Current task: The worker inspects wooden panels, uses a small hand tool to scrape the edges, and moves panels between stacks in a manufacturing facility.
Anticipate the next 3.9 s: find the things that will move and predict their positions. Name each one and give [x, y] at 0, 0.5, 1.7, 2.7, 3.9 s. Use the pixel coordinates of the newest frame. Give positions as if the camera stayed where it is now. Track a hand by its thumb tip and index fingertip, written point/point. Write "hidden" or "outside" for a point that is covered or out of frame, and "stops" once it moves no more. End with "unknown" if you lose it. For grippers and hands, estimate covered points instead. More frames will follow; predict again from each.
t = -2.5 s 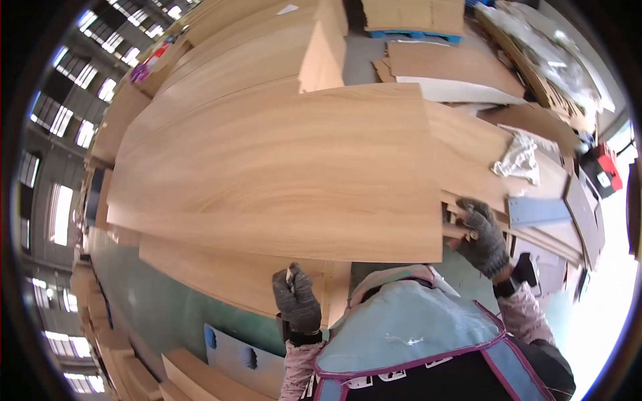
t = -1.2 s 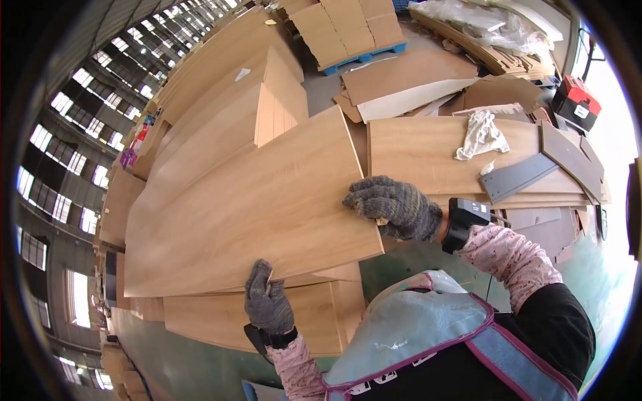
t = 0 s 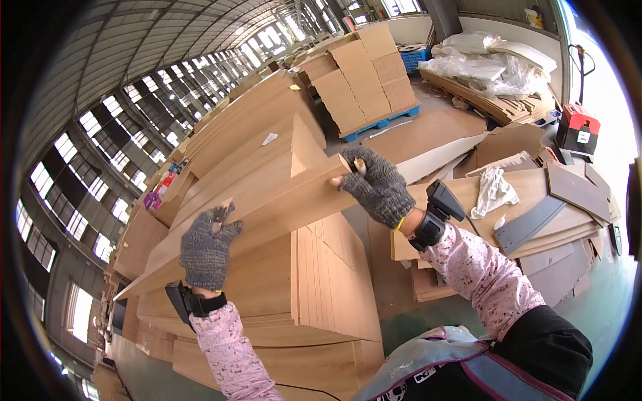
large light wood panel: [256, 219] [262, 196] [266, 207] [304, 269] [345, 265]
flat metal scraper blade: [221, 216] [216, 172] [227, 186] hidden [388, 295]
tan-tipped touch-up crayon: [359, 165] [346, 132] [361, 149] [400, 280] [404, 293]
left hand: [234, 226]/[225, 209] [229, 189]/[218, 173] [235, 206]/[223, 186] [322, 323]/[321, 307] [380, 302]/[380, 291]
right hand: [334, 181]/[345, 159] [322, 144]/[333, 135] [336, 159]/[354, 146] [392, 277]/[385, 270] [399, 289]/[385, 298]

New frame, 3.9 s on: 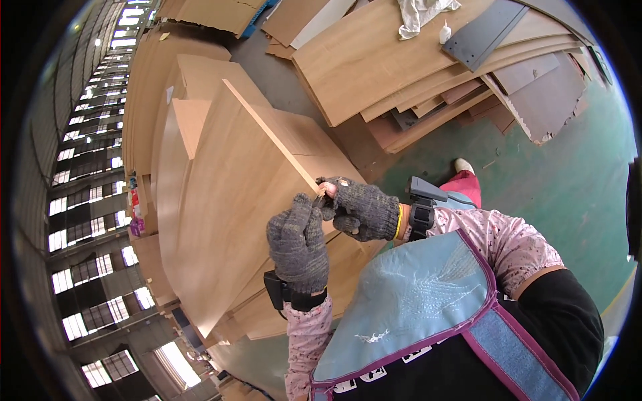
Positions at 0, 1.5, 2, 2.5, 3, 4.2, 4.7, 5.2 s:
flat metal scraper blade: [318, 200] [325, 200] [327, 196] [324, 201] [321, 200] [323, 200] [321, 204] [298, 206]
tan-tipped touch-up crayon: [343, 182] [350, 190] [359, 205] [365, 205] [362, 206] [361, 208] [362, 206] [351, 219]
left hand: [314, 215]/[304, 203] [323, 215]/[315, 204] [327, 215]/[320, 212] [321, 222]/[313, 204] [327, 220]/[317, 208] [327, 217]/[316, 210] [319, 220]/[314, 216] [301, 223]/[293, 219]
right hand: [331, 184]/[323, 200] [335, 216]/[326, 208] [335, 216]/[326, 209] [343, 215]/[329, 199] [341, 216]/[328, 198] [338, 218]/[326, 201] [340, 212]/[326, 202] [333, 185]/[329, 205]

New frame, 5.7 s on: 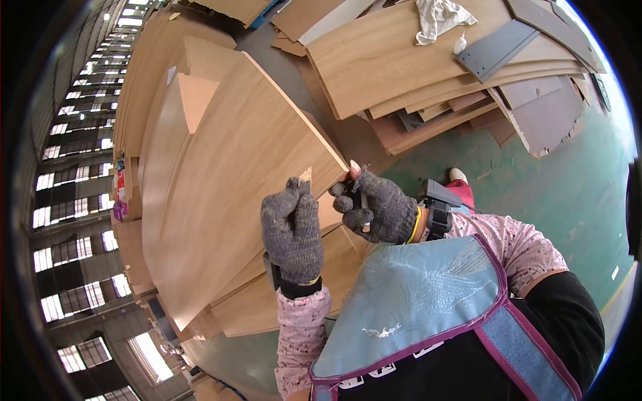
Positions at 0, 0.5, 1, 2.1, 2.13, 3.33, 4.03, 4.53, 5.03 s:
flat metal scraper blade: [305, 181] [307, 178] [299, 180] [310, 183] [311, 184] [308, 174] [335, 146] [347, 176] [363, 189]
tan-tipped touch-up crayon: [364, 209] [364, 208] [363, 207] [366, 195] [366, 194] [365, 196] [408, 140] [411, 130] [406, 145]
left hand: [309, 202]/[299, 198] [310, 201]/[300, 198] [302, 198]/[296, 196] [313, 203]/[301, 199] [314, 203]/[302, 199] [308, 193]/[301, 183] [332, 164]/[324, 156] [337, 190]/[344, 182] [374, 199]/[375, 189]
right hand: [353, 166]/[340, 190] [358, 163]/[341, 187] [359, 162]/[339, 184] [359, 153]/[341, 187] [360, 154]/[341, 187] [363, 159]/[345, 189] [382, 145]/[384, 135] [388, 138]/[386, 128] [394, 168]/[374, 131]

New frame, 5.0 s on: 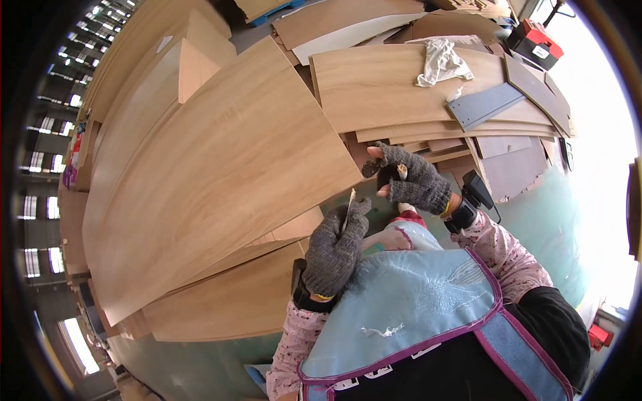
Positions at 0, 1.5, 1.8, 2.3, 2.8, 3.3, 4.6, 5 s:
tan-tipped touch-up crayon: [402, 171] [363, 190] [364, 192] [366, 191] [367, 193] [365, 193] [366, 197] [365, 200]
left hand: [360, 220]/[361, 210] [341, 228]/[340, 221] [340, 229]/[340, 222] [346, 229]/[343, 220] [344, 238]/[351, 220] [343, 240]/[349, 221] [344, 243]/[349, 225] [348, 242]/[351, 228]
right hand: [386, 192]/[372, 151] [351, 210]/[329, 192] [354, 211]/[331, 195] [357, 211]/[335, 194] [359, 212]/[338, 197] [359, 210]/[336, 195] [362, 213]/[338, 197] [362, 219]/[337, 198]

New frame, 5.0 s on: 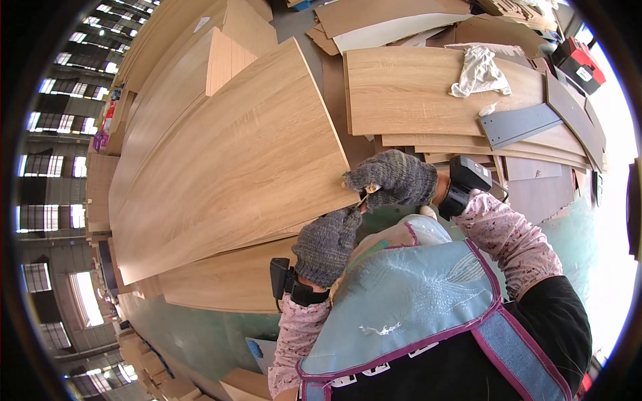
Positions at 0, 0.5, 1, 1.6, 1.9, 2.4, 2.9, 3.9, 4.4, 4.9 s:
flat metal scraper blade: [361, 202] [363, 203] [363, 204] [361, 207] [361, 208] [354, 215] [333, 226] [339, 223] [343, 225] [349, 221]
tan-tipped touch-up crayon: [372, 188] [375, 189] [373, 192] [372, 194] [371, 195] [377, 198] [391, 199] [395, 198] [384, 199] [381, 184]
left hand: [350, 228]/[355, 214] [352, 229]/[358, 214] [352, 230]/[358, 216] [350, 233]/[356, 216] [350, 230]/[357, 216] [348, 227]/[346, 216] [334, 236]/[337, 228] [338, 233]/[344, 224] [344, 235]/[347, 227] [352, 229]/[354, 227]
right hand: [366, 207]/[345, 182] [369, 203]/[349, 185] [368, 203]/[350, 187] [368, 206]/[349, 189] [368, 207]/[349, 190] [369, 217]/[349, 191] [372, 211]/[366, 191] [376, 210]/[374, 189] [378, 203]/[363, 191] [378, 190]/[365, 176]

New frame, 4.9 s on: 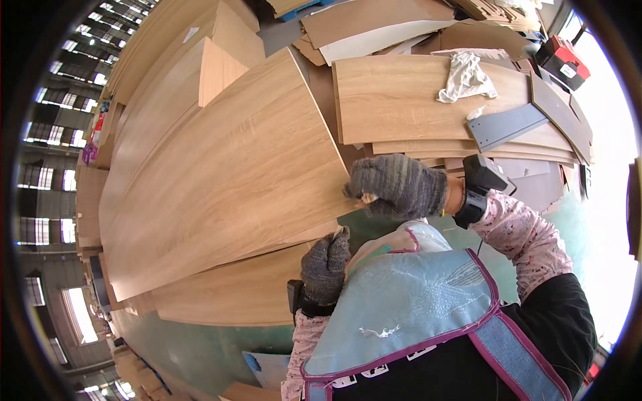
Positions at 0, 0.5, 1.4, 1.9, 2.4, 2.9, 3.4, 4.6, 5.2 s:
flat metal scraper blade: [338, 233] [336, 233] [328, 232] [318, 242] [312, 249] [308, 253] hidden [324, 266] [320, 252]
tan-tipped touch-up crayon: [368, 197] [391, 192] [370, 208] [355, 222] [352, 232] [348, 237] [350, 235] [356, 223] [370, 214]
left hand: [342, 241]/[343, 238] [338, 242]/[339, 238] [331, 250]/[323, 239] [319, 266]/[314, 249] [316, 275]/[309, 255] [313, 277]/[309, 255] [317, 282]/[315, 270] [328, 287]/[328, 271] [322, 271]/[326, 255]
right hand: [365, 203]/[352, 191] [376, 203]/[371, 191] [354, 219]/[345, 215] [340, 237]/[329, 234] [339, 248]/[323, 244] [336, 256]/[318, 250] [341, 249]/[326, 245] [341, 237]/[337, 225] [352, 222]/[349, 224]

